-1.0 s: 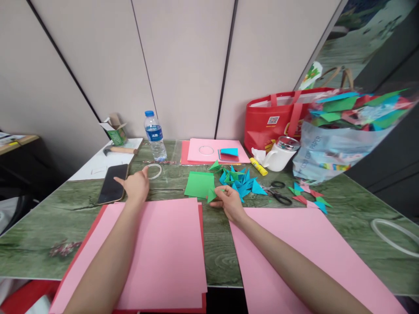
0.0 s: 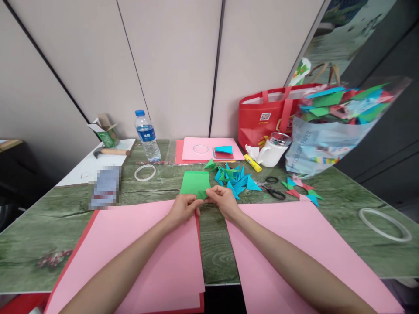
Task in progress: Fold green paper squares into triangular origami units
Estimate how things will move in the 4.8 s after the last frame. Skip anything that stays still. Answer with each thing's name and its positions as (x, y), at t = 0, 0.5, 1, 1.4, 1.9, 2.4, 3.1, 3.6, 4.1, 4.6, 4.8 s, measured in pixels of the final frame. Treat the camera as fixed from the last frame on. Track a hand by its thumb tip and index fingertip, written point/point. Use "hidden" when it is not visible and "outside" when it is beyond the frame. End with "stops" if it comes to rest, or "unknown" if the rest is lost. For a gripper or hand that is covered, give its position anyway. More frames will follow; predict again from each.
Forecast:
green folded triangular origami unit: (202, 194) (201, 194) (210, 177) stops
green paper square: (194, 182) (194, 182) (194, 182) (197, 183) (199, 184) (198, 186) (199, 192) (200, 195) stops
left hand: (205, 200)/(199, 212) (204, 199)/(196, 209) (190, 196)/(192, 186) (190, 193)/(192, 194) (189, 185)/(182, 174) (192, 189)/(185, 188) (195, 191)/(191, 184) (198, 193)/(194, 184) stops
right hand: (208, 192)/(209, 193) (206, 191)/(205, 192) (215, 187)/(216, 173) (204, 197)/(200, 190) (212, 188)/(209, 188) (211, 189)/(212, 189) (210, 190)/(207, 186) (205, 195)/(203, 190) stops

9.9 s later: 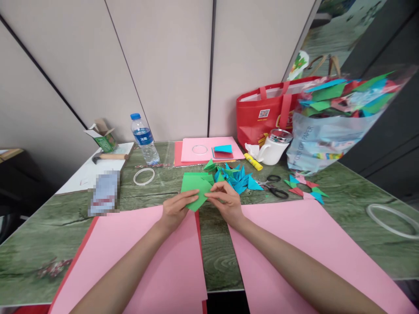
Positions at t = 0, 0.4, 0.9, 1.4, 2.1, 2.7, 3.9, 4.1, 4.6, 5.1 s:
green paper square: (199, 195) (200, 196) (202, 195) (201, 197) (201, 196) (201, 196) (200, 200) (199, 202) (200, 206) (199, 209)
left hand: (188, 201)/(200, 199) (188, 207)/(200, 199) (198, 198)/(199, 193) (203, 208)/(199, 205) (205, 208)/(200, 204) (206, 209)/(202, 205) (202, 203)/(197, 204) (200, 201)/(192, 206) stops
right hand: (209, 198)/(205, 197) (205, 195)/(206, 201) (205, 195)/(210, 200) (204, 197)/(209, 201) (208, 194)/(210, 196) (207, 194)/(210, 197) (204, 201)/(208, 200) (203, 202)/(208, 201) (204, 205)/(208, 203) (204, 208)/(208, 205)

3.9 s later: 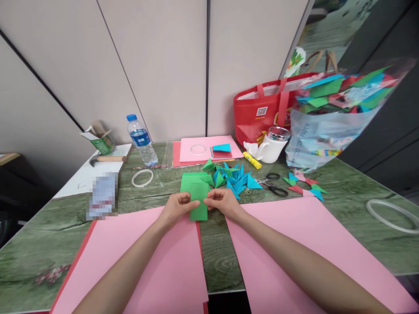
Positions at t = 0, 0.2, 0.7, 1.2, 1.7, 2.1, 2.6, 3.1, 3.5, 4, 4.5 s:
green paper square: (199, 201) (198, 203) (199, 207) (199, 209) (198, 212) (197, 212) (199, 203) (200, 199) stops
left hand: (201, 204)/(196, 205) (199, 202)/(191, 207) (197, 202)/(192, 206) (197, 201)/(193, 205) (195, 199)/(191, 204) (191, 193)/(189, 203) (201, 204)/(204, 215) (199, 200)/(204, 215) (200, 202)/(205, 216) (201, 204)/(204, 213) (198, 197)/(200, 206)
right hand: (203, 202)/(207, 200) (203, 203)/(207, 201) (203, 206)/(207, 203) (203, 208)/(207, 205) (202, 209)/(207, 207) (202, 210)/(207, 208) (205, 201)/(209, 199) (206, 198)/(210, 197) stops

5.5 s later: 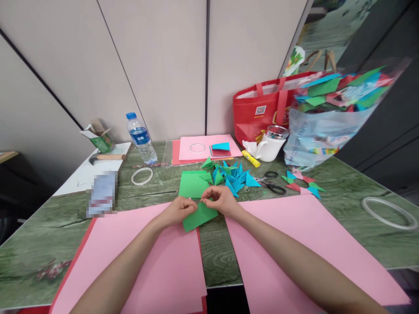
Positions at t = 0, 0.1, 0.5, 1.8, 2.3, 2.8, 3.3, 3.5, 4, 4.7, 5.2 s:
green paper square: (200, 215) (199, 211) (199, 213) (209, 190) (206, 191) (195, 195) (195, 195) (198, 184) (197, 186) (197, 192) (197, 193)
left hand: (198, 208)/(186, 213) (194, 204)/(182, 209) (195, 207)/(185, 210) (188, 191)/(190, 187) (201, 203)/(196, 180) (194, 196)/(194, 197) (193, 195)/(195, 190) (186, 185)/(187, 172) (195, 196)/(198, 194) (196, 195)/(192, 182) (194, 194)/(191, 185)
right hand: (202, 202)/(202, 200) (208, 192)/(209, 190) (204, 198)/(202, 195) (212, 182)/(214, 180) (202, 199)/(203, 184) (203, 198)/(201, 194) (202, 205)/(199, 197) (207, 192)/(205, 189) (204, 196)/(203, 196) (203, 196)/(203, 185) (203, 197)/(200, 186)

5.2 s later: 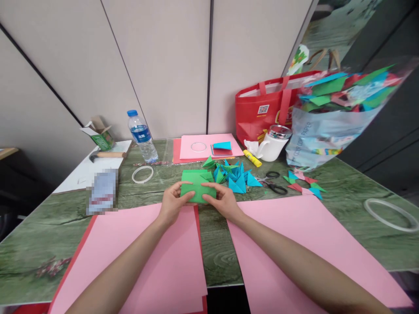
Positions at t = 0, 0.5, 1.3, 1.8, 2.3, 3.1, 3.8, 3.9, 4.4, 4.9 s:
left hand: (195, 193)/(192, 184) (198, 194)/(194, 186) (198, 194)/(194, 187) (198, 195)/(194, 186) (199, 197)/(196, 189) (201, 198)/(197, 189) (205, 203)/(201, 198) (204, 203)/(201, 197) (200, 196)/(193, 194) (199, 196)/(194, 189)
right hand: (204, 196)/(201, 185) (204, 196)/(203, 188) (204, 195)/(207, 186) (204, 195)/(207, 189) (204, 196)/(204, 192) (204, 194)/(203, 196) (207, 191)/(207, 194) (207, 190)/(206, 193) (211, 187)/(210, 190) (210, 188)/(209, 190)

